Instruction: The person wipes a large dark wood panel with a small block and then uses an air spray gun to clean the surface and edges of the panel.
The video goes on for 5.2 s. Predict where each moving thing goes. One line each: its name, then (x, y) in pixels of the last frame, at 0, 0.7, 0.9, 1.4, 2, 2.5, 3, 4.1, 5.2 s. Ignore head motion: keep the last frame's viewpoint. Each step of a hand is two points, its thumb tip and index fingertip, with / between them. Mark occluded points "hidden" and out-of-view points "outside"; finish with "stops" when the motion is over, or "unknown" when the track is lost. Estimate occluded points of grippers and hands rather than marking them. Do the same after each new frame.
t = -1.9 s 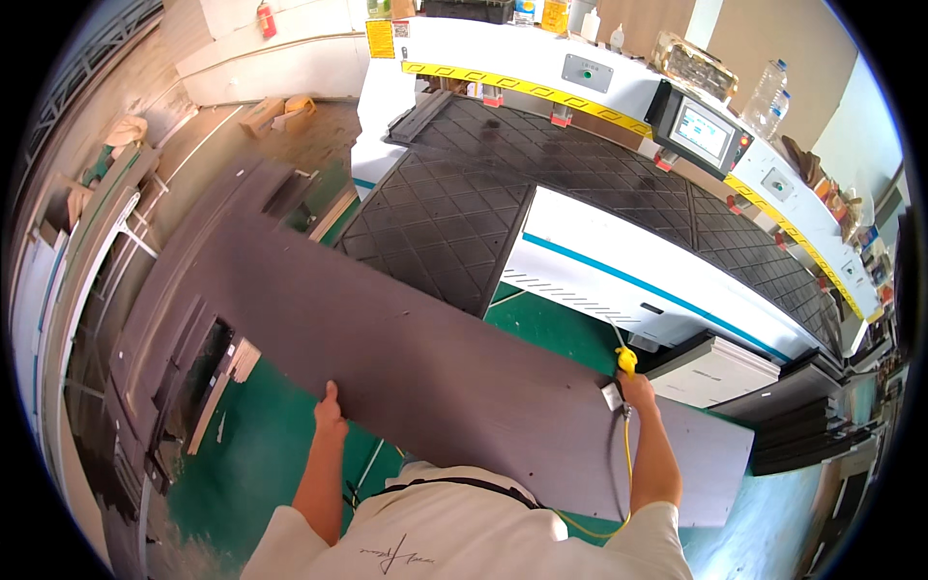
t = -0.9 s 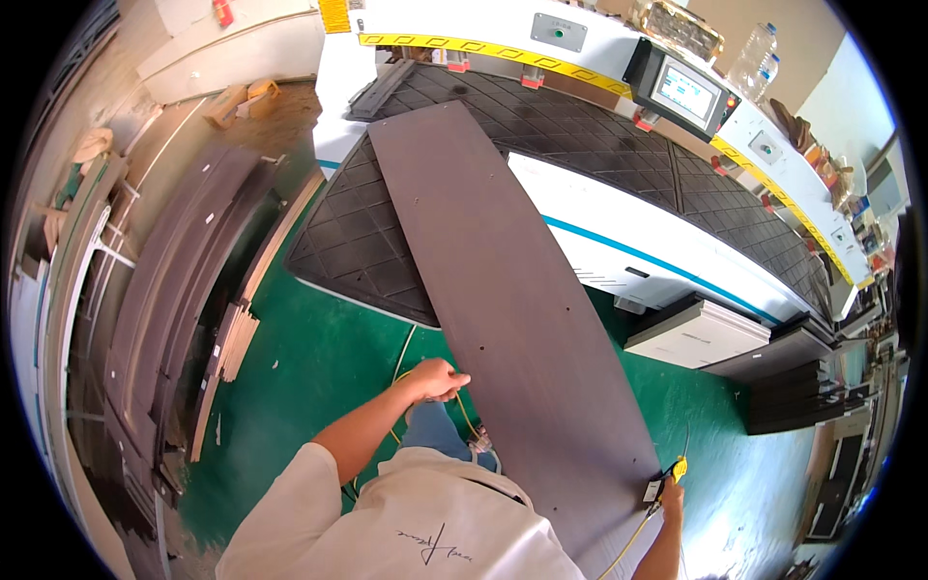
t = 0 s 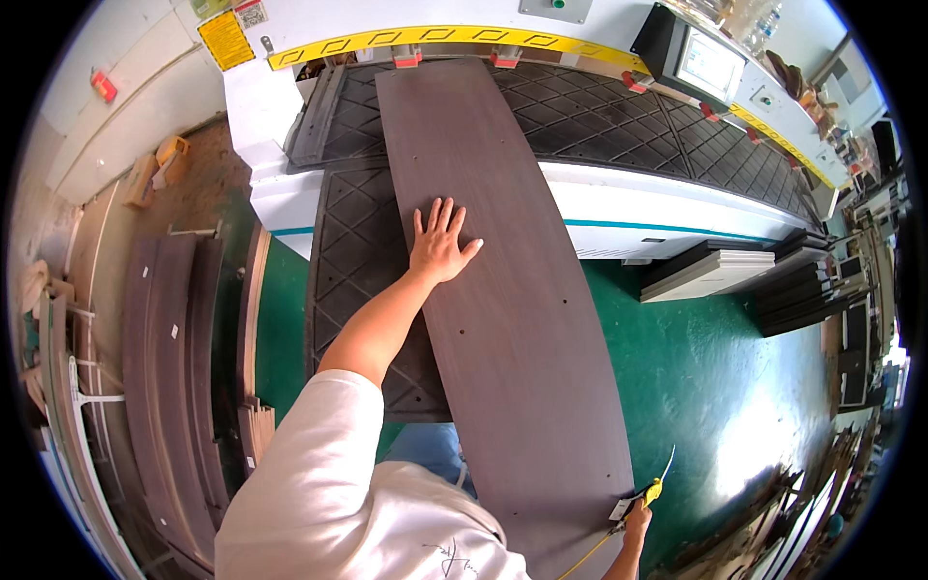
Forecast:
large dark wood panel: (513, 316) (474, 308) (470, 308) (470, 310) (480, 332) (469, 315) (480, 338) (468, 322) (464, 311)
yellow air spray gun with hose: (652, 492) (586, 526) (576, 531) (578, 533) (577, 539) (578, 538) (579, 540) (577, 544) (608, 441)
left hand: (475, 242)/(457, 207) (451, 227)/(443, 191) stops
right hand: (638, 497)/(628, 506) (568, 532)/(562, 535) (559, 535)/(552, 537) (557, 539)/(552, 540) (557, 543)/(552, 542) (558, 544)/(553, 544) (558, 546)/(554, 544) (555, 551)/(552, 548) (590, 442)/(588, 435)

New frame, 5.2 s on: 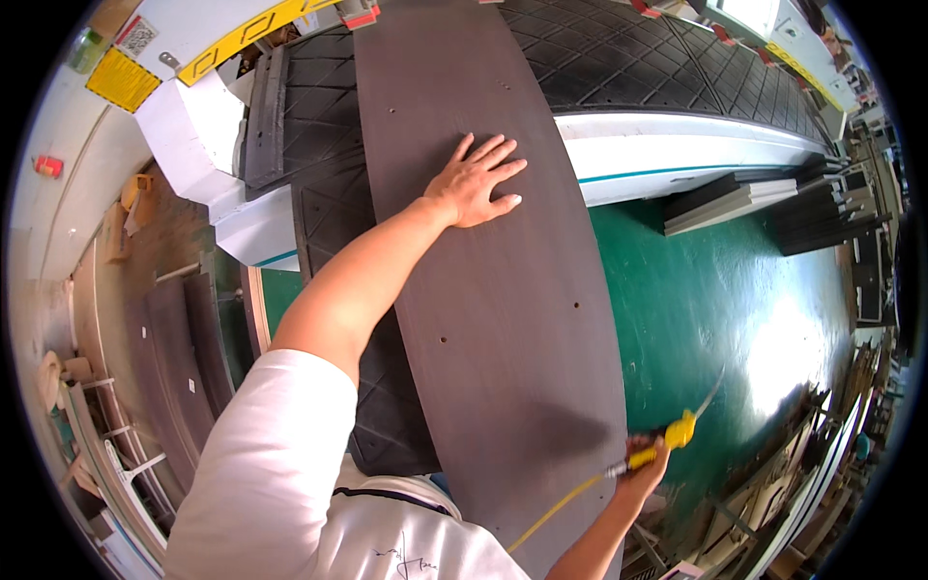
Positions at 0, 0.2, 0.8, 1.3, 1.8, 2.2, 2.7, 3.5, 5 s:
large dark wood panel: (509, 322) (508, 319) (515, 320) (498, 323) (509, 328) (539, 440) (540, 447) (525, 432) (545, 370)
yellow air spray gun with hose: (676, 434) (641, 259) outside (572, 190) (588, 406) (559, 568) outside (531, 548) (520, 478)
left hand: (513, 199)/(522, 161) (517, 201)/(522, 161) (519, 204)/(522, 162) (510, 205)/(521, 163) (503, 180)/(498, 149) (509, 334)/(529, 305) (506, 307)/(518, 283) (467, 352)/(478, 322) (467, 256)/(456, 227)
right hand: (658, 437)/(654, 427) (639, 276)/(623, 266) outside (585, 205)/(558, 179) (591, 430)/(577, 414) outside/(544, 574) outside (502, 567)/(515, 541) (504, 492)/(500, 475)

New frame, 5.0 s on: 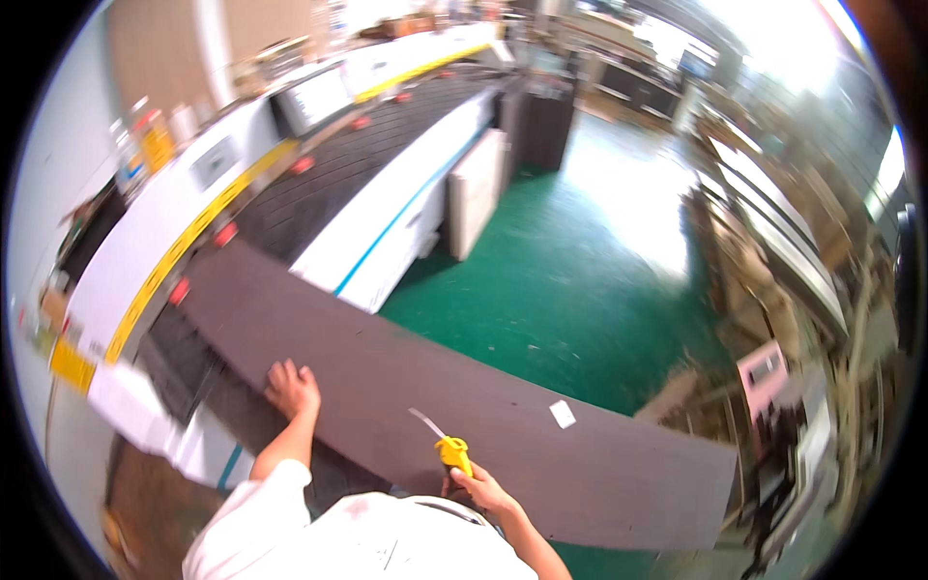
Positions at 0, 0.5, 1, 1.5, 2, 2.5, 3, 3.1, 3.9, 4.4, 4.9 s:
large dark wood panel: (413, 394) (383, 397) (382, 397) (375, 400) (371, 394) (349, 385) (337, 383) (332, 378) (335, 385) (351, 390) (462, 427)
yellow air spray gun with hose: (454, 455) (454, 459) (453, 459) (455, 460) (458, 455) (372, 374) (234, 269) (224, 260) (206, 292) (366, 363) (553, 372)
left hand: (303, 372)/(287, 363) (301, 375)/(285, 368) (302, 376)/(284, 368) (303, 376)/(284, 367) (284, 355)/(266, 340) (268, 350)/(249, 345) (272, 354)/(252, 344) (274, 355)/(253, 346) (270, 354)/(249, 346) (264, 352)/(245, 341) (336, 401)/(326, 378)
right hand: (453, 471)/(445, 468) (455, 474)/(449, 472) (456, 475)/(450, 473) (459, 474)/(452, 472) (463, 469)/(455, 468) (391, 380)/(363, 385) (240, 267)/(240, 285) (225, 259)/(231, 278) (208, 295)/(215, 314) (379, 369)/(381, 379) (537, 396)/(546, 400)

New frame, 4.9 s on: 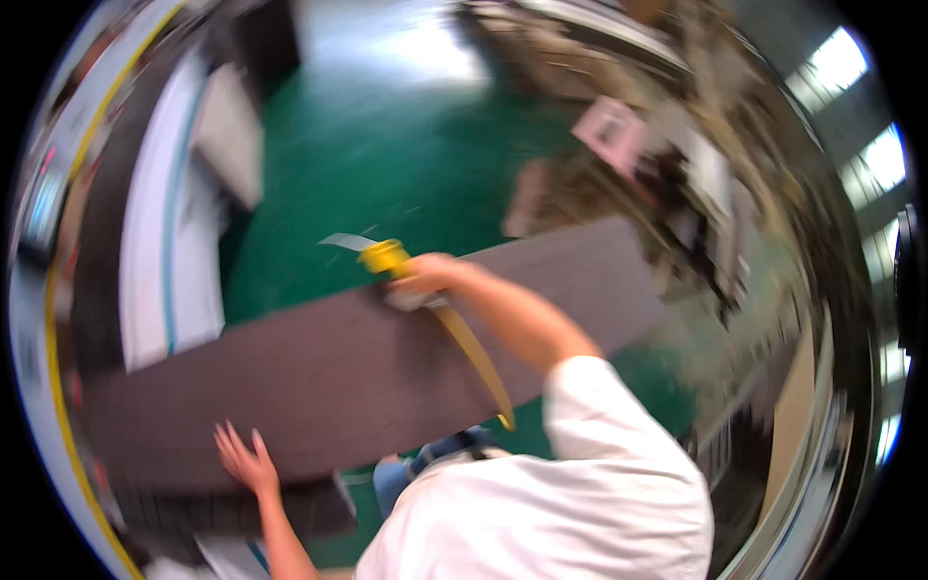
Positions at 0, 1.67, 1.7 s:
large dark wood panel: (355, 370) (449, 145) (453, 135)
yellow air spray gun with hose: (387, 260) (644, 271) (645, 264)
left hand: (250, 445)/(226, 435) (396, 151)/(409, 154) (400, 142)/(412, 145)
right hand: (390, 294)/(403, 289) (630, 270)/(630, 288) (631, 265)/(630, 283)

